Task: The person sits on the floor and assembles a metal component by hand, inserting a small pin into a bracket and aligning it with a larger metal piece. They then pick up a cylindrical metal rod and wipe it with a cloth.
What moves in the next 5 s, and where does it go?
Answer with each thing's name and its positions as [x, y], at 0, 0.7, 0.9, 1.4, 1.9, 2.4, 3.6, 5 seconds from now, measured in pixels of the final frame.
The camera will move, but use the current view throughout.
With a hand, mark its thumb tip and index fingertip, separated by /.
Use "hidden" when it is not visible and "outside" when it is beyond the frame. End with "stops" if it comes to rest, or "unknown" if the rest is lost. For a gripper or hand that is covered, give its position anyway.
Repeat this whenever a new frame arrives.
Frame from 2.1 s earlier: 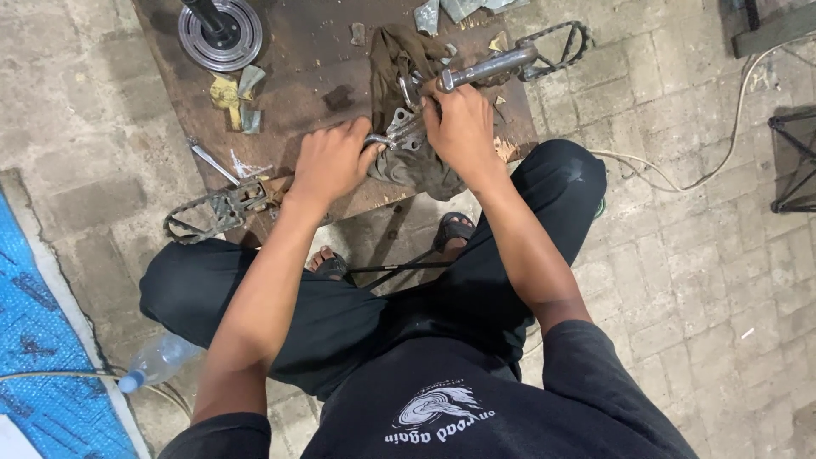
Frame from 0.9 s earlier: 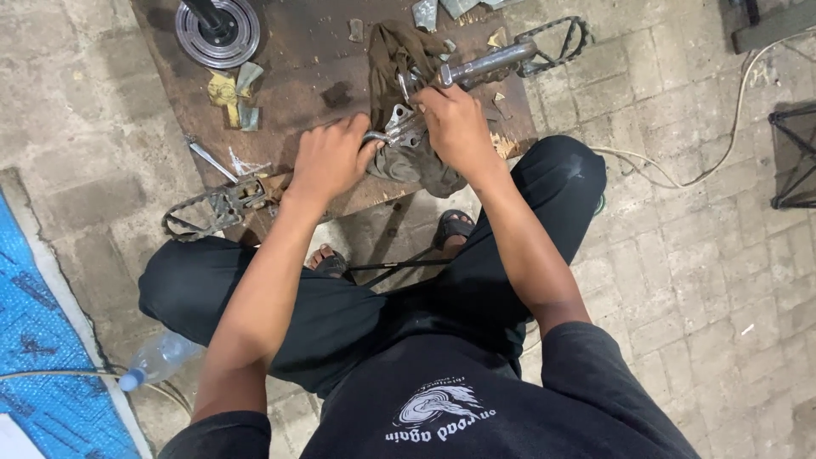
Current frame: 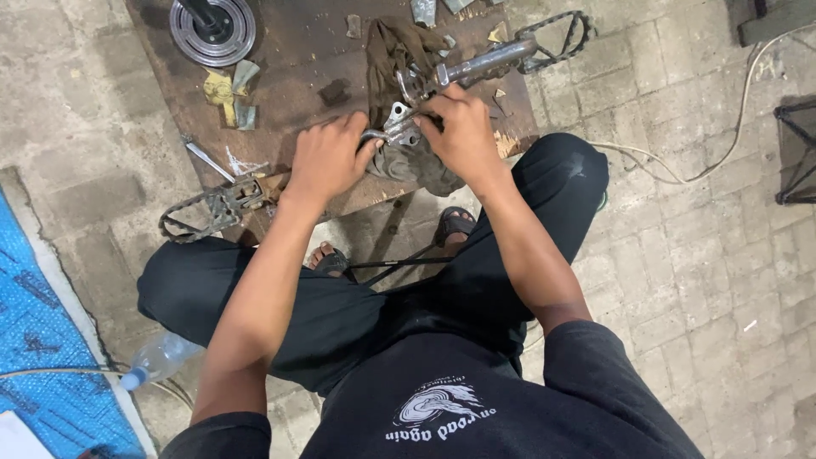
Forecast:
right hand: [423, 122]/[421, 111] [438, 99]/[440, 94] [435, 104]/[437, 96] [425, 129]/[422, 115] [433, 122]/[434, 122] [418, 125]/[427, 111] [423, 111]/[421, 101] [433, 98]/[426, 101]

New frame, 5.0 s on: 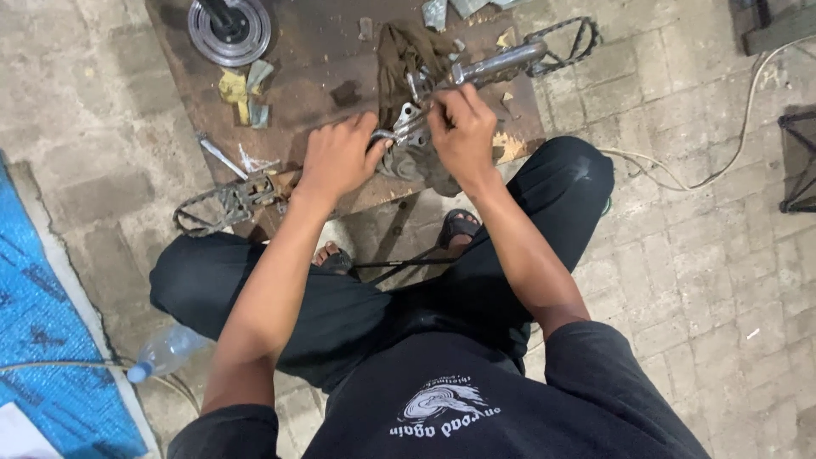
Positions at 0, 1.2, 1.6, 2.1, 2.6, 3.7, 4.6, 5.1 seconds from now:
right hand: [440, 100]/[433, 104] [437, 103]/[443, 116] [438, 104]/[439, 113] [436, 107]/[439, 116] [433, 106]/[439, 121] [432, 110]/[435, 119] [433, 104]/[435, 97] [432, 106]/[425, 104]

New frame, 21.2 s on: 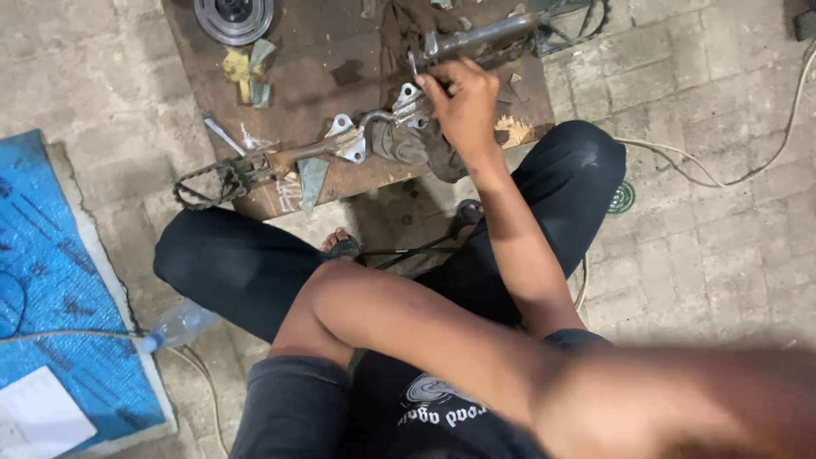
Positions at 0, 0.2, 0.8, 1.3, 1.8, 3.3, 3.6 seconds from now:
left hand: [776, 358]/outside [605, 199]/[670, 182] [371, 123]/[353, 106] [365, 126]/[355, 113] stops

